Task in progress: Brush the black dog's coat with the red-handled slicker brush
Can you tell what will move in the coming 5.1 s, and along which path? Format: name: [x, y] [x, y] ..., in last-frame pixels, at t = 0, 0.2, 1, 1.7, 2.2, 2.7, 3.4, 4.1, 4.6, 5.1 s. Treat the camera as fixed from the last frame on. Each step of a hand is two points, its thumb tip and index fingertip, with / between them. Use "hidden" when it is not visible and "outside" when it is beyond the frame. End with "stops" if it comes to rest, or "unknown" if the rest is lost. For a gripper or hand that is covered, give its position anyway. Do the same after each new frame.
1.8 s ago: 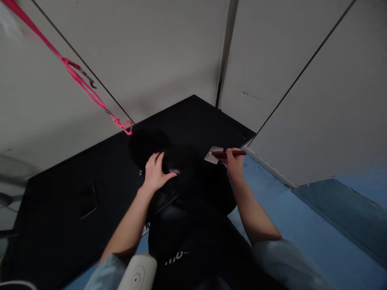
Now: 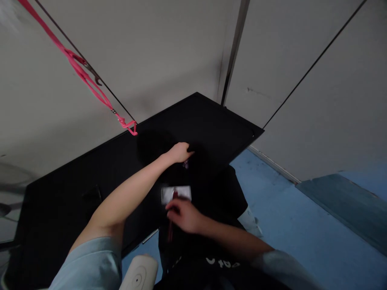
red-handled slicker brush: [175, 201] [182, 194] [231, 177] [202, 164] [200, 186] [197, 159] [208, 164] [222, 168] [214, 183] [201, 162]
left hand: [194, 152]/[192, 154] [194, 154]/[189, 155] [197, 165]/[203, 153] [201, 145]/[200, 145] [200, 143]/[197, 144] unknown
right hand: [173, 205]/[169, 202] [175, 205]/[171, 201] [223, 189]/[216, 185] [199, 181]/[193, 179] [199, 186]/[191, 185] [214, 166]/[207, 166] [209, 175]/[204, 176] [223, 174]/[218, 176] [216, 186]/[209, 188] [208, 180]/[200, 179]

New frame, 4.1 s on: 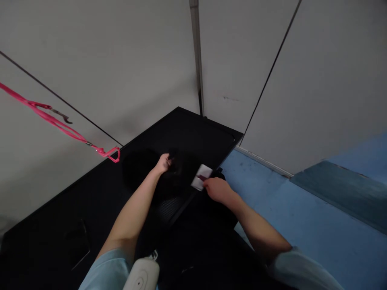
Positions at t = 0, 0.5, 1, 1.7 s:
red-handled slicker brush: [203, 179] [196, 196] [181, 177] [182, 184]
left hand: [177, 158]/[175, 159] [183, 161]/[182, 159] [183, 165]/[182, 164] [185, 166]/[180, 169]
right hand: [204, 185]/[200, 187] [197, 199]/[192, 203] [189, 194]/[182, 194] [191, 199]/[184, 199]

